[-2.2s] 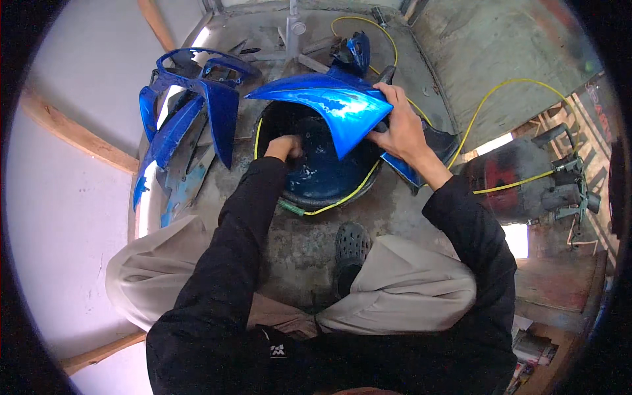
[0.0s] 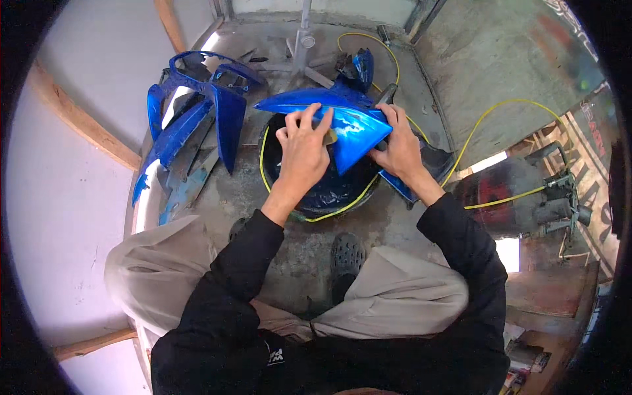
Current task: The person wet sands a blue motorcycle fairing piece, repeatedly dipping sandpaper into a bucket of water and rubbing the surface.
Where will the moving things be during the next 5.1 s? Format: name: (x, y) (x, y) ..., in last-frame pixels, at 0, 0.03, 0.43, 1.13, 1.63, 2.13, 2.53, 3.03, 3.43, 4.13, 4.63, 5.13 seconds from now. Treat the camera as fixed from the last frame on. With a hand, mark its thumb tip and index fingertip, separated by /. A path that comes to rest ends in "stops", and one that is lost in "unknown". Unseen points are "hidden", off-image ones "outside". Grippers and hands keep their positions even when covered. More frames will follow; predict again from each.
folded piece of sandpaper: (329, 137) (332, 139) (341, 145) (333, 136) (353, 145) (373, 163) (358, 155) (333, 141) (349, 141) (325, 130) hidden hidden
left hand: (321, 147)/(340, 112) (322, 148)/(338, 112) (326, 152)/(341, 110) (328, 142)/(334, 104) (341, 147)/(354, 112) (362, 158)/(381, 133) (343, 154)/(359, 117) (316, 146)/(332, 108) (339, 147)/(354, 113) (329, 139)/(339, 119) (341, 133)/(342, 120) (357, 134)/(358, 126)

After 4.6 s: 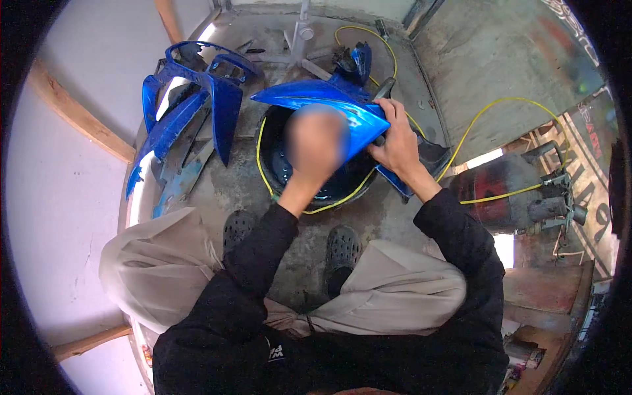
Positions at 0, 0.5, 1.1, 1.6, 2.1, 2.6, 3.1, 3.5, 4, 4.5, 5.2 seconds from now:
folded piece of sandpaper: hidden hidden hidden hidden hidden (339, 144) (351, 142) (342, 159) (339, 149) (349, 155) (378, 126)
left hand: (339, 124)/(340, 112) (355, 126)/(357, 118) (339, 123)/(340, 118) (304, 108)/(303, 107) (324, 120)/(324, 118) (345, 142)/(344, 134) (353, 149)/(361, 138) (331, 159)/(351, 149) (319, 148)/(353, 141) (341, 157)/(364, 144) (360, 133)/(375, 121)

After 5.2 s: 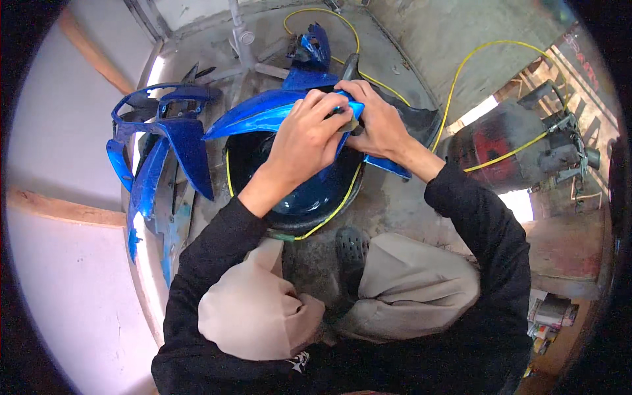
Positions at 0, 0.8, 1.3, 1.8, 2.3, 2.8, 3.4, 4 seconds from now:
folded piece of sandpaper: (349, 123) (341, 135) (345, 130) (344, 121) (326, 139) (324, 156) (332, 142) hidden
left hand: (330, 138)/(343, 120) (330, 144)/(344, 126) (335, 138)/(344, 122) (337, 131)/(346, 115) (319, 147)/(328, 131) (320, 157)/(329, 141) (325, 145)/(334, 130) (346, 110)/(347, 101)
right hand: (340, 134)/(338, 84) (339, 137)/(338, 83) (342, 127)/(339, 81) (345, 120)/(338, 81) (338, 136)/(337, 79) (333, 150)/(334, 81) stops

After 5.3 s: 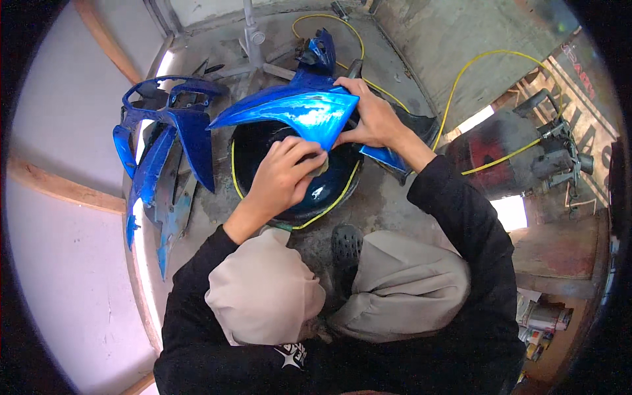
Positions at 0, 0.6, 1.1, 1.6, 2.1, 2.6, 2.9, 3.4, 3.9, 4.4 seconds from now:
folded piece of sandpaper: (319, 165) (320, 166) (319, 166) (323, 155) (331, 146) (335, 135) (339, 133) (334, 131) (324, 140) (319, 154)
left hand: (314, 166)/(325, 154) (312, 167)/(328, 151) (310, 167)/(328, 150) (312, 159)/(329, 144) (320, 153)/(335, 139) (325, 143)/(337, 127) (331, 136)/(344, 120) (332, 131)/(339, 118) (323, 144)/(328, 132) (318, 158)/(322, 148)

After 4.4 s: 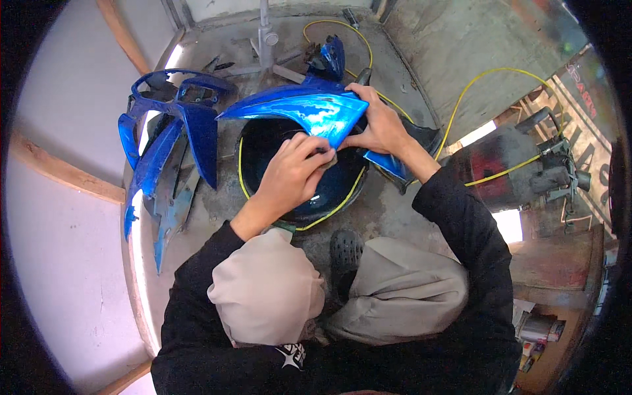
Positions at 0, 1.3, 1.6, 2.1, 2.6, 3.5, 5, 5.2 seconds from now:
folded piece of sandpaper: (328, 158) (294, 122) (319, 155) (309, 133) (299, 112) (279, 142) hidden hidden
left hand: (326, 161)/(331, 152) (288, 128)/(290, 119) (305, 152)/(316, 143) (305, 140)/(313, 126) (301, 135)/(312, 120) (282, 144)/(282, 146) (272, 169)/(274, 161) (273, 166)/(273, 159)

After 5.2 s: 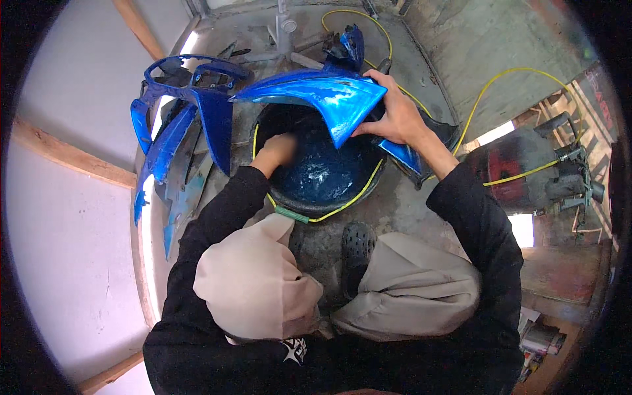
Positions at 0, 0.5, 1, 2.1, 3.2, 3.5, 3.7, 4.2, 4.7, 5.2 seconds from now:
folded piece of sandpaper: hidden (299, 156) (291, 131) (282, 158) (290, 140) (314, 86) (348, 72) (340, 98) (320, 95) (345, 137)
left hand: (287, 154)/(288, 147) (292, 158)/(301, 158) (287, 131)/(302, 132) (280, 146)/(295, 152) (288, 138)/(297, 139) (311, 84)/(324, 88) (347, 66)/(359, 70) (338, 88)/(354, 92) (306, 97)/(323, 82) (332, 140)/(342, 128)

